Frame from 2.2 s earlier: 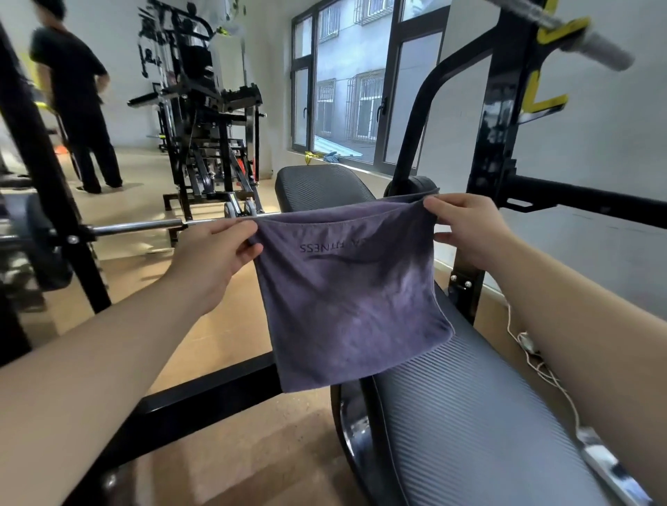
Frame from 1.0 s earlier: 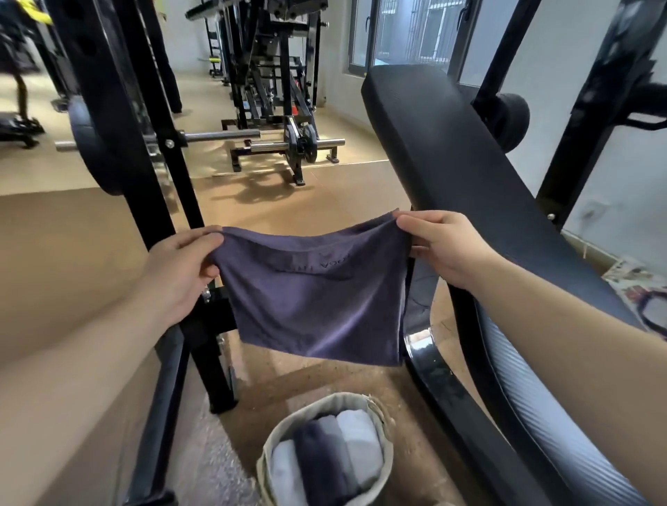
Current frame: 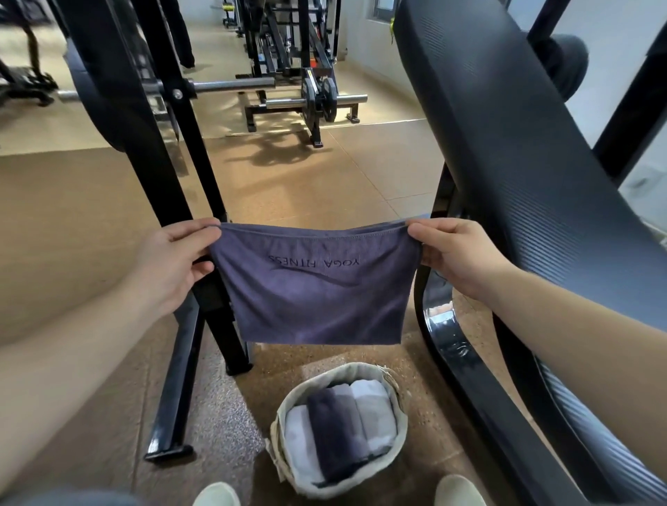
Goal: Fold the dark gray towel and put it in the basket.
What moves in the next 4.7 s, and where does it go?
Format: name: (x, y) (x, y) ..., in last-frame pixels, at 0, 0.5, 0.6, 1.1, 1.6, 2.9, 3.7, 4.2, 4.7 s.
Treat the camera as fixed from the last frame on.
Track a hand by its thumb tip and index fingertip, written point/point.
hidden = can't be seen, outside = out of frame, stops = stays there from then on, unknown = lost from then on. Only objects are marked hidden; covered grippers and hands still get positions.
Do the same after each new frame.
dark purple-gray towel: (318, 284) (321, 288) (321, 291) (324, 287) (333, 314) (355, 322) (352, 325) (347, 324) (353, 323)
left hand: (216, 229)/(220, 222) (220, 231)/(224, 225) (220, 232)/(225, 226) (226, 248)/(234, 242) (250, 252)/(251, 251) (338, 259)/(335, 250) (303, 264)/(316, 257) (315, 301)/(316, 294) (311, 288)/(321, 287)
right hand: (412, 227)/(403, 224) (415, 231)/(409, 230) (414, 233)/(408, 231) (414, 245)/(410, 242) (416, 254)/(409, 259) (348, 259)/(342, 256) (359, 279)/(353, 271) (363, 280)/(357, 272) (388, 279)/(379, 273)

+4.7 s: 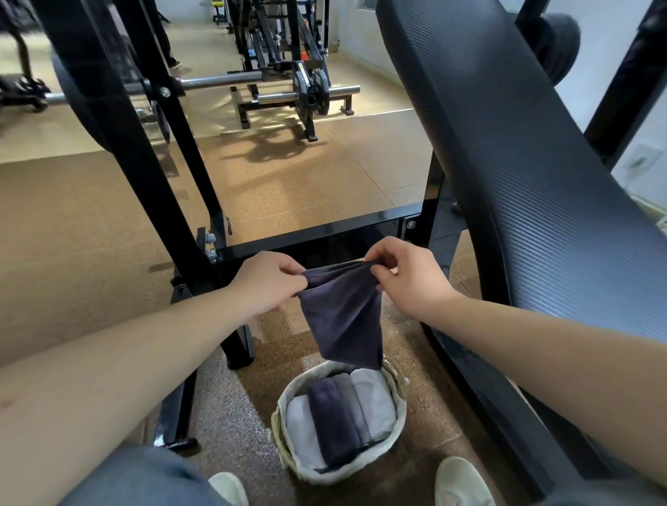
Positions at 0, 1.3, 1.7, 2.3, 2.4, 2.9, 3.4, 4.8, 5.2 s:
dark purple-gray towel: (344, 310) (347, 326) (343, 324) (340, 329) (340, 327) (337, 312) (340, 311) (338, 303) (336, 296)
left hand: (301, 278)/(312, 276) (295, 289)/(304, 296) (290, 288)/(298, 287) (311, 301)/(304, 302) (310, 295)/(303, 294) (311, 265)/(311, 268) (305, 281)/(318, 274) (313, 269)/(314, 264) (299, 262)/(289, 260)
right hand: (377, 266)/(368, 260) (363, 283)/(349, 278) (373, 286)/(357, 284) (382, 284)/(370, 281) (383, 283)/(374, 284) (372, 276)/(374, 261) (377, 273)/(368, 270) (374, 275)/(371, 269) (380, 262)/(385, 252)

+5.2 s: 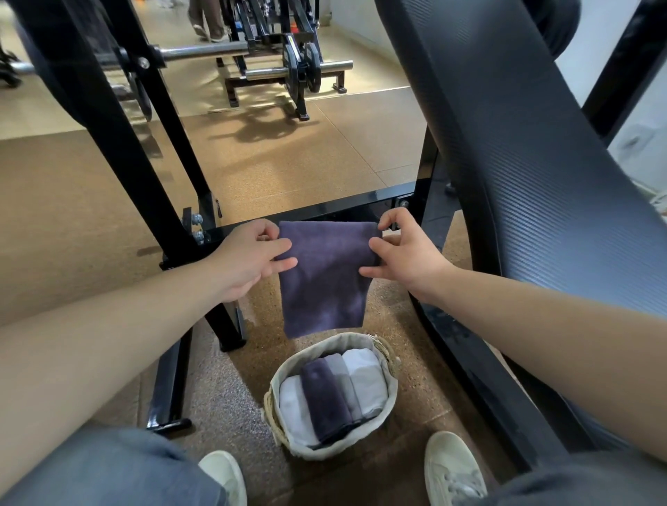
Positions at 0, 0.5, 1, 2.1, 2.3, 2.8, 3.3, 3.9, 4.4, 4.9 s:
left hand: (288, 242)/(278, 239) (298, 274)/(306, 242) (303, 269)/(314, 247) (287, 246)/(302, 250) (289, 258)/(304, 250) (307, 268)/(314, 231) (301, 280)/(314, 237) (301, 280)/(308, 256) (297, 267)/(309, 244) (296, 265)/(303, 261)
right hand: (371, 241)/(376, 230) (362, 277)/(355, 233) (364, 268)/(353, 245) (369, 241)/(363, 235) (366, 248)/(354, 244) (361, 270)/(355, 233) (359, 284)/(355, 234) (363, 267)/(351, 256) (347, 281)/(357, 238) (358, 268)/(361, 250)

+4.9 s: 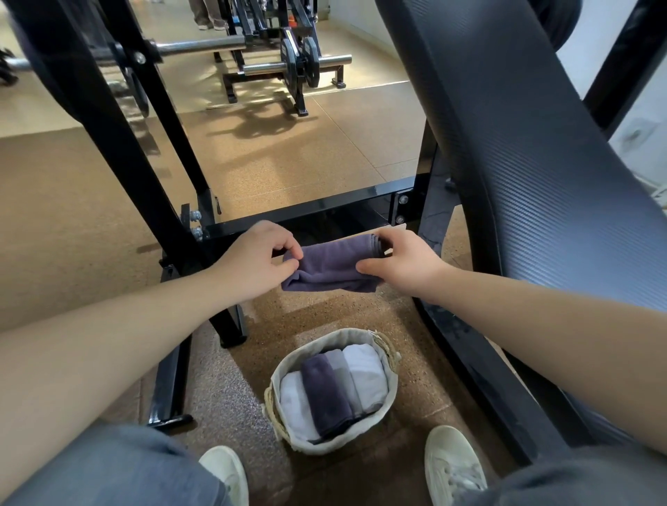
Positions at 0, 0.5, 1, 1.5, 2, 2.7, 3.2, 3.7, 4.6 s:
dark purple-gray towel: (331, 264) (326, 254) (321, 252) (332, 270) (337, 326) (343, 355) (348, 371) (348, 381) (347, 379)
left hand: (295, 260)/(303, 256) (321, 235)/(303, 228) (316, 254)/(316, 214) (329, 280)/(329, 229) (341, 335)/(326, 291) (330, 369)/(326, 335) (328, 410)/(331, 382) (330, 405)/(319, 362) (340, 409)/(322, 358)
right hand: (357, 263)/(361, 245) (328, 294)/(335, 267) (335, 270)/(337, 228) (343, 298)/(339, 232) (348, 347)/(333, 289) (354, 385)/(339, 350) (361, 391)/(338, 360) (364, 402)/(336, 366) (357, 404)/(337, 360)

